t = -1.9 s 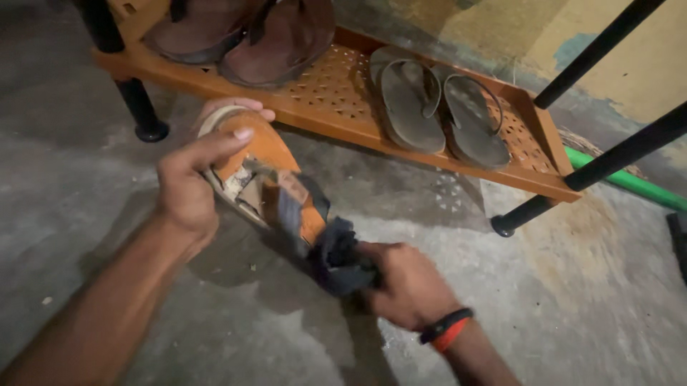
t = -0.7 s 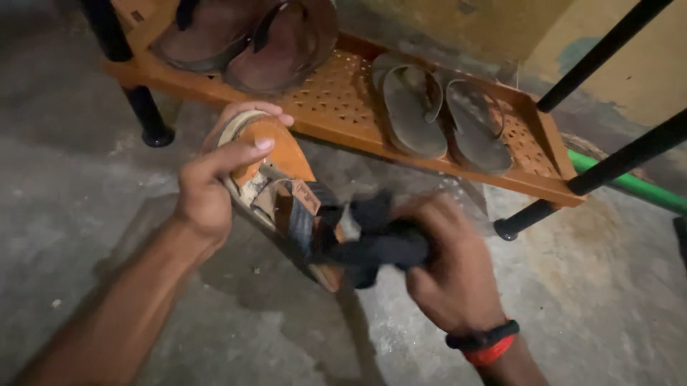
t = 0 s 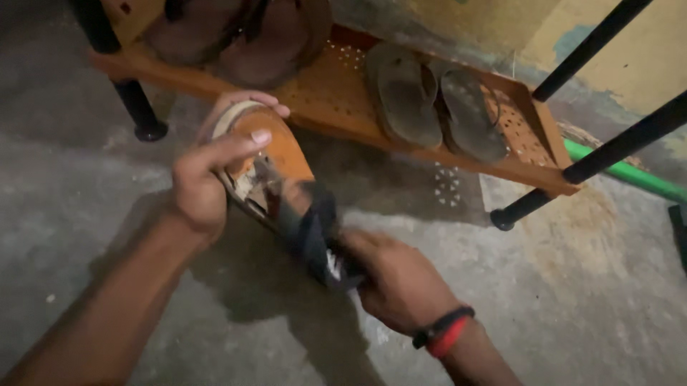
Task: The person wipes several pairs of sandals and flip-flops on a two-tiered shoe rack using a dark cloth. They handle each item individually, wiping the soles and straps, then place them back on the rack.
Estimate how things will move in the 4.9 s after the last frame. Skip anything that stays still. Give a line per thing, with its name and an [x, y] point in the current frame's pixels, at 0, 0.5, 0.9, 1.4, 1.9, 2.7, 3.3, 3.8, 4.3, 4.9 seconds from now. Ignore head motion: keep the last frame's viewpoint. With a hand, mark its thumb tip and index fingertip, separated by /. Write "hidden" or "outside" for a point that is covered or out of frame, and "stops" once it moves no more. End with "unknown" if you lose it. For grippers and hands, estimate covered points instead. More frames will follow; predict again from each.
dark cloth: [327, 244] [336, 256] [391, 205] [379, 202] [352, 253] [345, 257] [366, 208] [439, 157] [386, 237] [298, 235]
orange sandal with dark straps: [277, 184] [276, 185] [284, 191] [296, 189] [287, 192] [282, 197] [308, 202] [324, 209] [317, 208] [277, 177]
left hand: [253, 139]/[269, 103] [259, 137]/[272, 105] [259, 143]/[272, 110] [287, 141]/[294, 108] [265, 147]/[273, 114] [258, 150]/[273, 118] [303, 160]/[322, 118] [304, 188]/[346, 134] [285, 180]/[328, 127] [264, 136]/[272, 123]
right hand: [373, 272]/[336, 226] [365, 277]/[344, 224] [397, 260]/[402, 193] [387, 260]/[413, 181] [362, 276]/[358, 254] [364, 284]/[349, 262] [403, 251]/[384, 199] [433, 216]/[436, 154] [394, 243]/[385, 226] [306, 286]/[289, 253]

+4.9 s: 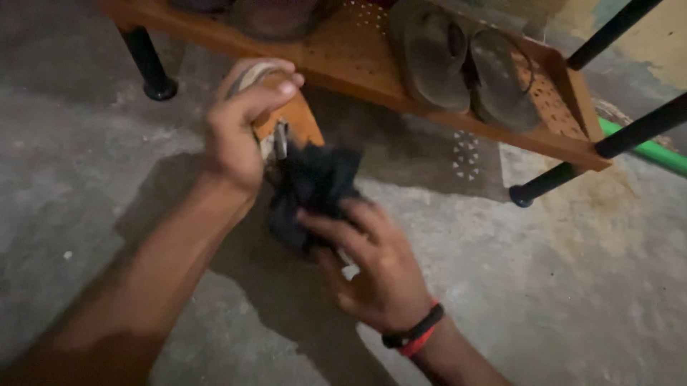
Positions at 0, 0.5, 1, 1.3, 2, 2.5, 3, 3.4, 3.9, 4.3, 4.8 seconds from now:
dark cloth: [315, 196] [365, 221] [507, 79] outside outside outside outside outside [410, 102] [433, 118] [452, 105]
orange sandal with dark straps: [292, 134] [285, 153] hidden outside outside outside outside hidden [243, 47] [297, 40] [336, 44]
orange sandal with dark straps: hidden outside outside outside outside outside outside outside [354, 80] [402, 106] [452, 47]
left hand: [279, 86]/[287, 73] [234, 90]/[272, 48] unknown
right hand: [321, 249]/[304, 215] [377, 213]/[381, 197] [483, 58]/[474, 55] outside outside outside outside unknown

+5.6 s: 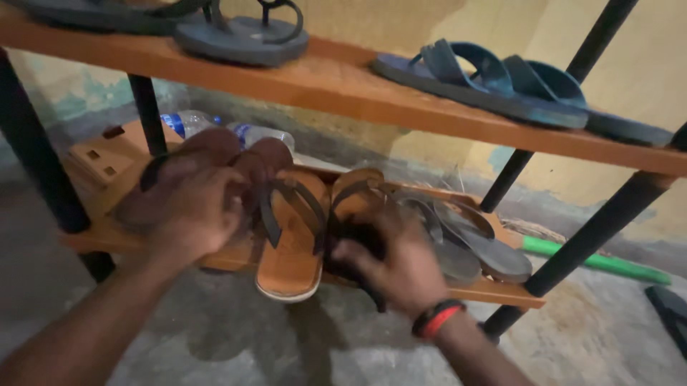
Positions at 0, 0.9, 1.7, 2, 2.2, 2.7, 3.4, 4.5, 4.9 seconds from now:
dark cloth: [363, 252] [442, 205] [271, 273] [430, 219] [438, 230] [467, 181] [383, 201] [405, 212] [407, 352]
orange sandal with dark straps: [292, 234] [299, 222] [346, 232] [346, 232] [346, 232] [346, 232] [346, 232] [382, 233] [385, 236]
orange sandal with dark straps: [355, 212] [402, 188] [291, 195] [286, 212] [287, 215] [291, 217] [291, 220] [324, 207] [325, 214]
grey flip-flop: [435, 238] [435, 238] [435, 238] [391, 218] [398, 217] [431, 191] hidden [432, 228] [432, 228]
grey flip-flop: [483, 242] [483, 242] [483, 242] [483, 242] [511, 248] [487, 214] [496, 252] stops
left hand: [237, 201]/[238, 182] [290, 231]/[267, 208] [265, 196]/[247, 173] [272, 221]/[251, 173] [267, 231]/[258, 182] [264, 224]/[259, 186] [264, 225]/[255, 196] [308, 198]/[295, 171] [244, 331]/[237, 280]
right hand: [340, 253]/[359, 220] [425, 200]/[440, 191] [286, 283]/[275, 251] [419, 224]/[436, 196] [430, 231]/[448, 222] [460, 193]/[485, 190] [382, 209]/[387, 179] [403, 211]/[404, 204] [397, 331]/[397, 319]

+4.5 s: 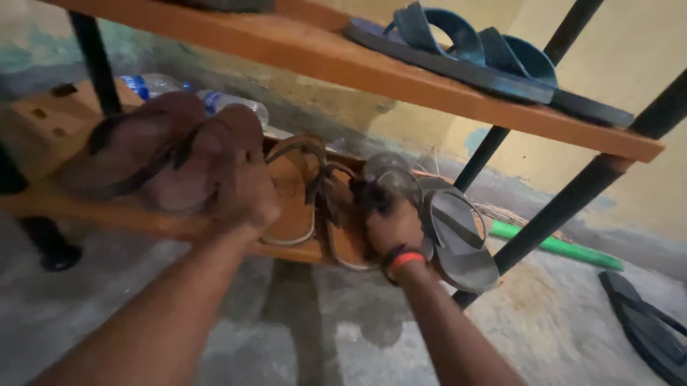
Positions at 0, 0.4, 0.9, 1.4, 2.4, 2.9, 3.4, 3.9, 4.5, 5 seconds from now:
dark cloth: [371, 199] [362, 334] [326, 382] [318, 356] [302, 372] outside [299, 381] outside outside outside
maroon flip-flop: [131, 145] [131, 145] [131, 145] [123, 163] [108, 180] outside outside [126, 364] [109, 349] [88, 363]
maroon flip-flop: [206, 159] [206, 159] [206, 159] [206, 159] [178, 223] [198, 367] outside outside [225, 382] [221, 380]
left hand: [274, 184]/[261, 155] [194, 313]/[189, 262] [186, 359]/[197, 308] [128, 223]/[111, 190] [131, 217]/[148, 196] [193, 364]/[195, 321] outside/[249, 324] [185, 338]/[154, 290] [172, 331]/[129, 283] [224, 340]/[202, 316]
right hand: [369, 199]/[372, 192] [353, 314]/[355, 303] outside/[336, 354] [321, 357]/[324, 345] [311, 381]/[308, 357] outside/[320, 364] outside/[296, 355] outside outside/[288, 382] outside/[260, 384]

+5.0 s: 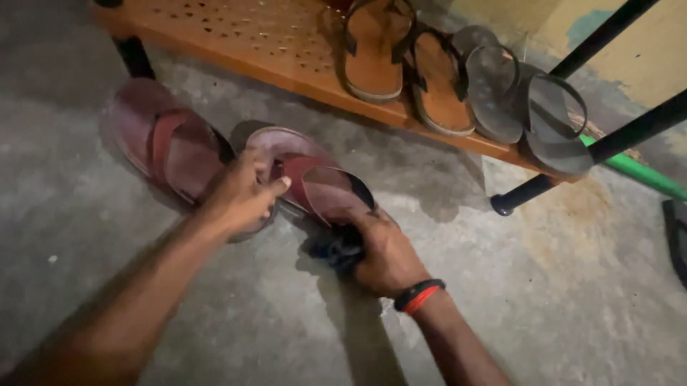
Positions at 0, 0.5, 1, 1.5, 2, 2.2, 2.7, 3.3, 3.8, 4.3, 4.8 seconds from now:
dark cloth: [339, 250] [370, 262] [383, 241] [362, 224] [457, 131] [342, 225] [303, 180] [299, 195] [426, 165] [381, 201] [371, 200]
maroon flip-flop: [313, 184] [327, 197] [322, 210] [305, 199] [276, 142] [266, 147] [245, 143] [274, 130] [301, 172] [349, 199] [331, 186]
left hand: [289, 180]/[265, 158] [268, 191]/[253, 146] [288, 137]/[279, 143] [271, 173]/[289, 130] [236, 35]/[281, 43] [209, 42]/[262, 48] [212, 46]/[250, 60] [274, 72]/[305, 79] [316, 92]/[347, 85] [352, 165]/[393, 143] [327, 139]/[371, 124]
right hand: [350, 250]/[330, 216] [381, 260]/[350, 247] [376, 221]/[364, 209] [366, 245]/[352, 199] [395, 183]/[442, 148] [357, 239]/[342, 210] [337, 237]/[309, 203] [300, 273]/[269, 211] [448, 197]/[455, 105] [404, 208]/[382, 175] [390, 221]/[376, 180]

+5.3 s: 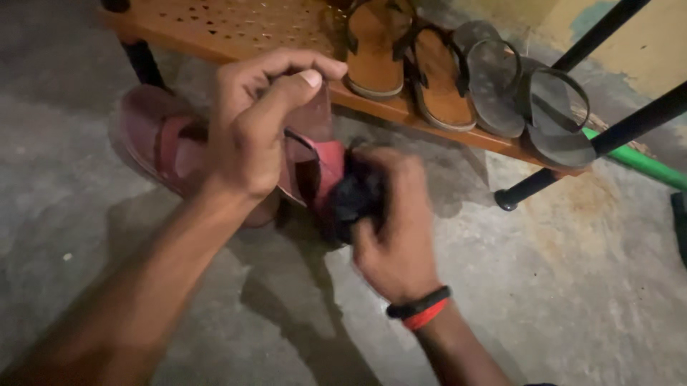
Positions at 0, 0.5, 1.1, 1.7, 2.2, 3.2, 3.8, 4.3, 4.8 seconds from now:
dark cloth: [356, 200] [343, 198] [328, 187] [381, 141] [328, 203] [356, 213] [422, 189] [410, 198] [405, 183]
maroon flip-flop: [311, 155] [284, 159] [292, 167] [301, 174] [291, 149] [291, 174] [293, 172] stops
left hand: [303, 85]/[330, 76] [231, 62]/[287, 76] [322, 80]/[348, 94] [289, 60]/[319, 84] [291, 73]/[323, 80] [259, 75]/[302, 81] [244, 76]/[284, 85] [244, 76]/[284, 83] [245, 85]/[276, 90]
right hand: [373, 224]/[368, 166] [353, 224]/[354, 182] [338, 226]/[331, 162] [398, 196]/[403, 126] [374, 249]/[346, 242] [386, 231]/[363, 185] [447, 191]/[429, 145] [431, 197]/[416, 140] [436, 191]/[419, 138]

